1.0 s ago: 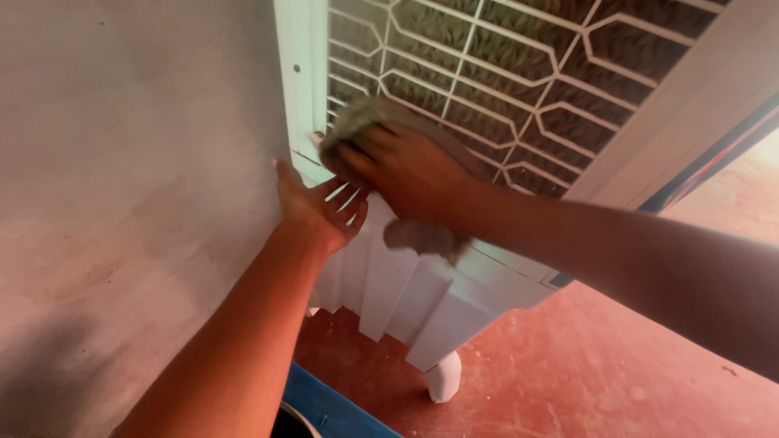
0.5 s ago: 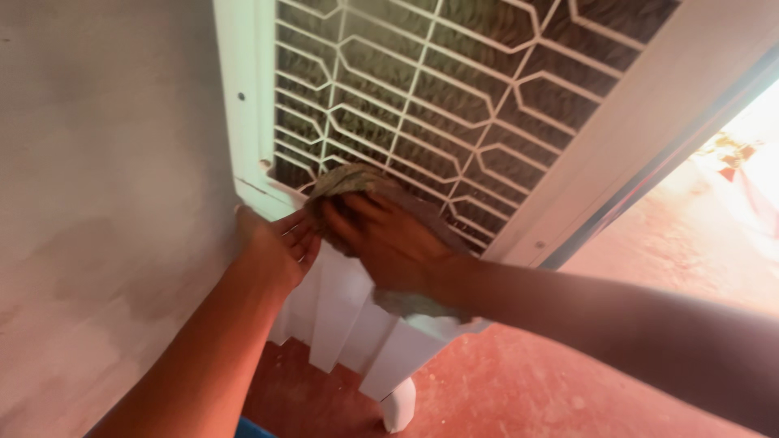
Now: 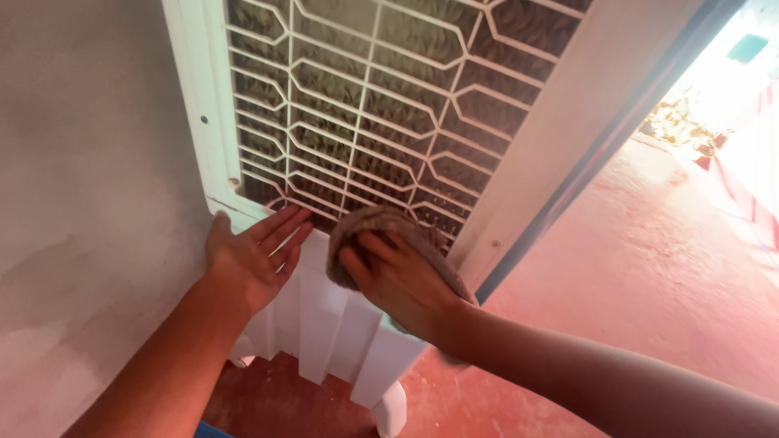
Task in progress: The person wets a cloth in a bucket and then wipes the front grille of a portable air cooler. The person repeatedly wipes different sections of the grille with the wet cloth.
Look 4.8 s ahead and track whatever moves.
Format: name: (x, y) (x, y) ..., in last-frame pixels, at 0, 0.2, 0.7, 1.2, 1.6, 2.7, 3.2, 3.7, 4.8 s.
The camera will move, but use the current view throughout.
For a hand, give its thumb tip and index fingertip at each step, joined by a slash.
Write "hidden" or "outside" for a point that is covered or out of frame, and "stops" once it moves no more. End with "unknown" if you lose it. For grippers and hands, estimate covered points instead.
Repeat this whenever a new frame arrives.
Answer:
gray-brown cloth: (383, 241) (382, 237) (318, 202) (343, 226) (296, 181) (320, 210) (361, 217) (480, 288) (395, 219)
left hand: (213, 214)/(290, 210) (226, 216)/(299, 218) (238, 214)/(287, 222) (210, 202)/(273, 201) (184, 187)/(254, 198) (203, 190)/(273, 199) (253, 209)/(299, 218) (344, 261)/(391, 260) (291, 230)/(353, 229)
right hand: (372, 283)/(354, 254) (364, 276)/(345, 253) (302, 264)/(288, 203) (340, 256)/(302, 217) (288, 227)/(257, 177) (309, 263)/(290, 235) (345, 309)/(311, 241) (466, 337)/(457, 331) (386, 262)/(371, 236)

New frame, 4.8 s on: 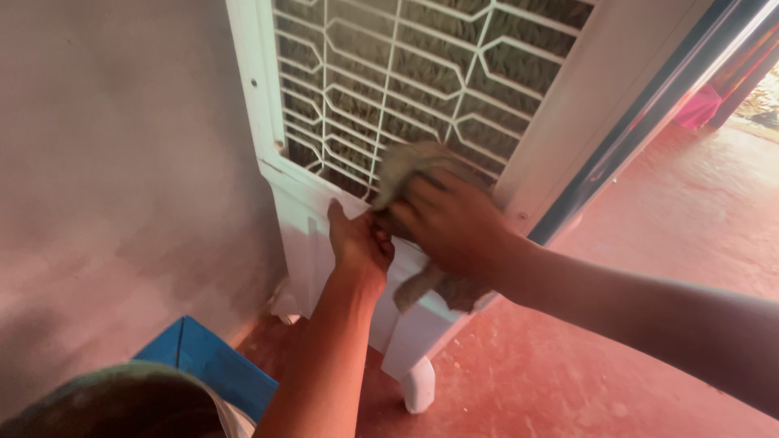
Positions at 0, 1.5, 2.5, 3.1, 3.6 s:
gray-brown cloth: (424, 195) (421, 192) (420, 162) (428, 158) (525, 185)
left hand: (329, 203)/(386, 206) (299, 217)/(357, 197) (333, 164)/(387, 152) (347, 166)/(394, 158) (343, 148)/(399, 145)
right hand: (412, 235)/(399, 210) (375, 216)/(371, 196) (381, 192)/(381, 160) (400, 220)/(373, 177) (495, 227)/(464, 200)

